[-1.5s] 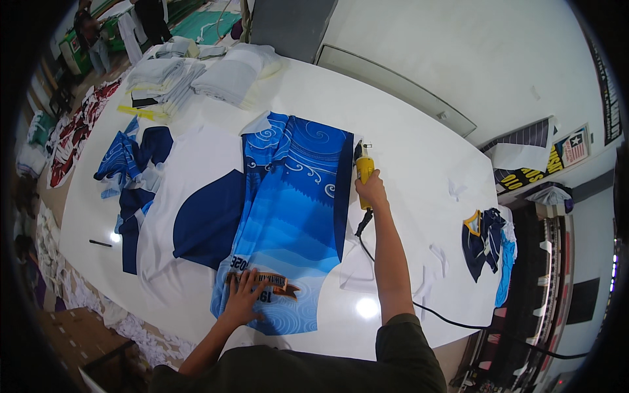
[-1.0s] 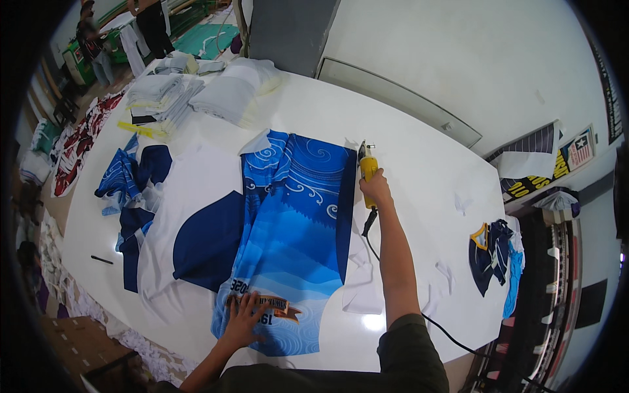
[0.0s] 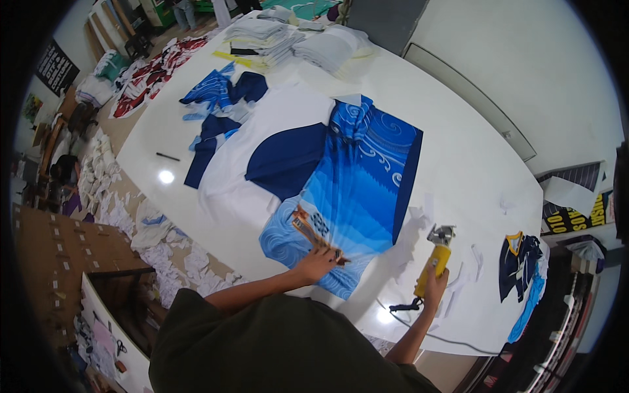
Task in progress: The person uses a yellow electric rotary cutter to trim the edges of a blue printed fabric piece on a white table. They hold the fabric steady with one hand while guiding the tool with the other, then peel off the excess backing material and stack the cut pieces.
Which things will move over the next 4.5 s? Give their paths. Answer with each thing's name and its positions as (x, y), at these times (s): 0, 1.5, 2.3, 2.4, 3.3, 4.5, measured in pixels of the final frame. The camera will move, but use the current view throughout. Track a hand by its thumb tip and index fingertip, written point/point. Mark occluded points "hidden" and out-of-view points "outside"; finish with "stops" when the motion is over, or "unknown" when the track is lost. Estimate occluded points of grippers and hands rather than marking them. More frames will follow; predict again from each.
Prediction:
yellow electric rotary cutter: (435, 261) (413, 303) (444, 308) (444, 308) (400, 271) (402, 243)
blue jersey back panel with 1985–2026 banner: (354, 196) (231, 121) stops
navy sleeve panel: (288, 160) (296, 212) (389, 243) (392, 245) (342, 186) (340, 185)
left hand: (323, 275)/(336, 263) (291, 248)/(288, 231) (424, 233)/(430, 220) (419, 204)/(422, 187) (320, 215)/(316, 172) (320, 218)/(317, 174)
right hand: (432, 265)/(436, 266) (407, 308)/(410, 309) (438, 314)/(443, 312) (438, 314)/(442, 312) (394, 287)/(412, 277) (396, 258)/(411, 250)

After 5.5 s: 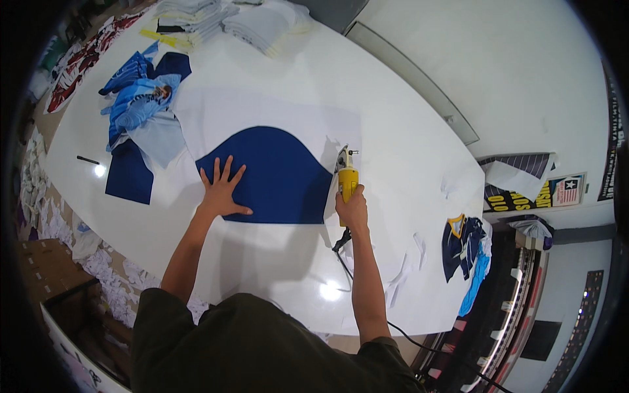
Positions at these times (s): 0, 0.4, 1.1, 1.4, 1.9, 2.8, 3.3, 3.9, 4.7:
yellow electric rotary cutter: (348, 180) (358, 148) (387, 288) (362, 308) (305, 336) (308, 318) (323, 292) (340, 264) (343, 228)
navy sleeve panel: (267, 178) (244, 203) (277, 223) (292, 229) (275, 236) stops
left hand: (250, 218)/(242, 168) (220, 239)/(214, 183) (351, 252)/(357, 219) (304, 256)/(303, 219) (258, 285)/(263, 241) unknown
right hand: (340, 194)/(356, 191) (349, 155)/(365, 158) (378, 296)/(389, 294) (352, 318)/(366, 315) (297, 348)/(316, 342) (296, 329)/(315, 325) (310, 303)/(328, 302) (331, 279)/(347, 273) (342, 247)/(355, 233)

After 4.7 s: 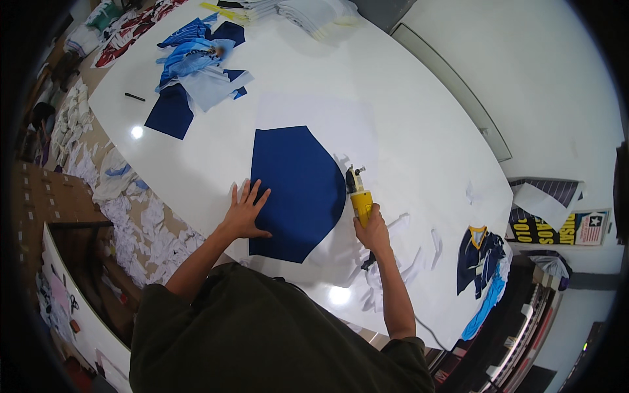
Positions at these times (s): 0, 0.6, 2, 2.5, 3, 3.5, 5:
yellow electric rotary cutter: (361, 201) (359, 179) (324, 126) (378, 139) (337, 229) (314, 212) (295, 151)
navy sleeve panel: (294, 194) hidden (291, 189) (239, 184) (227, 196) hidden (225, 194)
small white rectangular offcut: hidden hidden hidden (281, 112) (279, 159) stops
right hand: (356, 219)/(372, 209) (360, 197)/(371, 183) (325, 142)/(338, 129) (369, 148)/(384, 147) (340, 245)/(353, 226) (313, 231)/(327, 213) (291, 169)/(309, 159)

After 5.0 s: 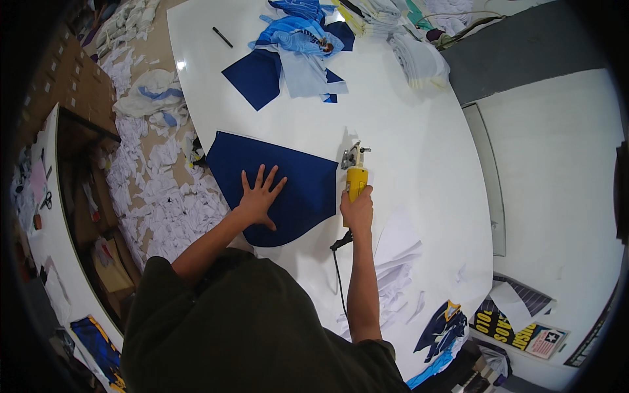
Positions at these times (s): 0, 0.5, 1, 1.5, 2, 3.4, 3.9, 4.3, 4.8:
yellow electric rotary cutter: (357, 179) (393, 266) (331, 278) (308, 274) (314, 261) (352, 195) (367, 165) (376, 148) (397, 228)
navy sleeve panel: (272, 184) (308, 185) (314, 147) (306, 155) hidden (305, 154) (306, 151) stops
left hand: (274, 230)/(283, 176) (308, 216)/(335, 179) (324, 191)/(332, 148) (275, 218)/(306, 177) unknown
right hand: (346, 193)/(364, 191) (381, 272)/(394, 275) (319, 289)/(339, 287) (292, 286)/(312, 285) (298, 272)/(320, 272) (338, 207)/(356, 210) (354, 176)/(371, 180) (364, 158)/(380, 163) (389, 230)/(390, 234)

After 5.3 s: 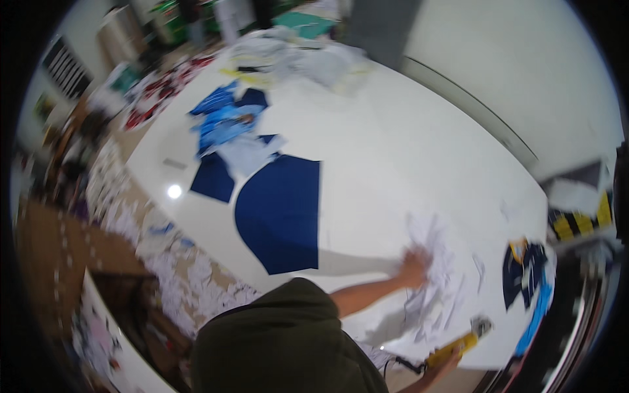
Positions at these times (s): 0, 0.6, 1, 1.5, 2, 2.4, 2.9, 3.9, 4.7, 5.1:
yellow electric rotary cutter: (456, 347) (471, 255) (464, 229) stops
blue jersey back panel with 1985–2026 banner: (236, 136) (236, 136) (236, 136) (236, 136) (236, 136) (232, 138) (234, 134) (332, 133) (354, 192) (361, 189)
navy sleeve panel: (282, 213) (282, 213) (316, 224) (309, 233) (227, 209) (209, 195) (214, 197) stops
bunch of white fabric scraps: (432, 280) (422, 314) stops
left hand: (429, 281)/(428, 256) (348, 233)/(339, 218) (335, 252)/(325, 217) (295, 259)/(301, 219) (207, 210)/(210, 203) (201, 181)/(198, 168) (222, 107)/(224, 99) (255, 11)/(262, 5) (261, 179)/(260, 174) (277, 223)/(266, 210)
right hand: (458, 348)/(455, 348) (474, 251)/(470, 254) (465, 227)/(465, 235) (343, 249)/(349, 233) (253, 181)/(259, 179) (232, 126)/(232, 125) (241, 128)/(248, 120) (419, 176)/(421, 169) (347, 236)/(351, 233) (406, 276)/(414, 278)

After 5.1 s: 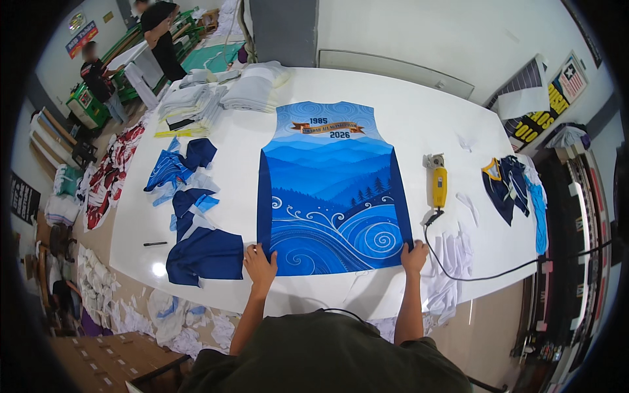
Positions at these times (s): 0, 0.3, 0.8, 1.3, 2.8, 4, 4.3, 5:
blue jersey back panel with 1985–2026 banner: (331, 189) (334, 189) (352, 192) (357, 200) stops
blue jersey front panel with red crest: (168, 170) (168, 170) (170, 170) (150, 152) (356, 143) (344, 66) (350, 87) (332, 166)
left hand: (275, 253)/(260, 245) (273, 258)/(256, 250) (203, 175)/(193, 170) (125, 105)/(127, 113) (406, 29)/(372, 33) (209, 8)/outside (187, 110)/(196, 95) (257, 218)/(261, 216)
right hand: (409, 244)/(417, 241) (407, 254)/(411, 255) (415, 269)/(417, 269) (338, 192)/(341, 195) (413, 47)/(408, 33) (494, 35)/(492, 34) (502, 123)/(496, 126) (409, 224)/(406, 225)

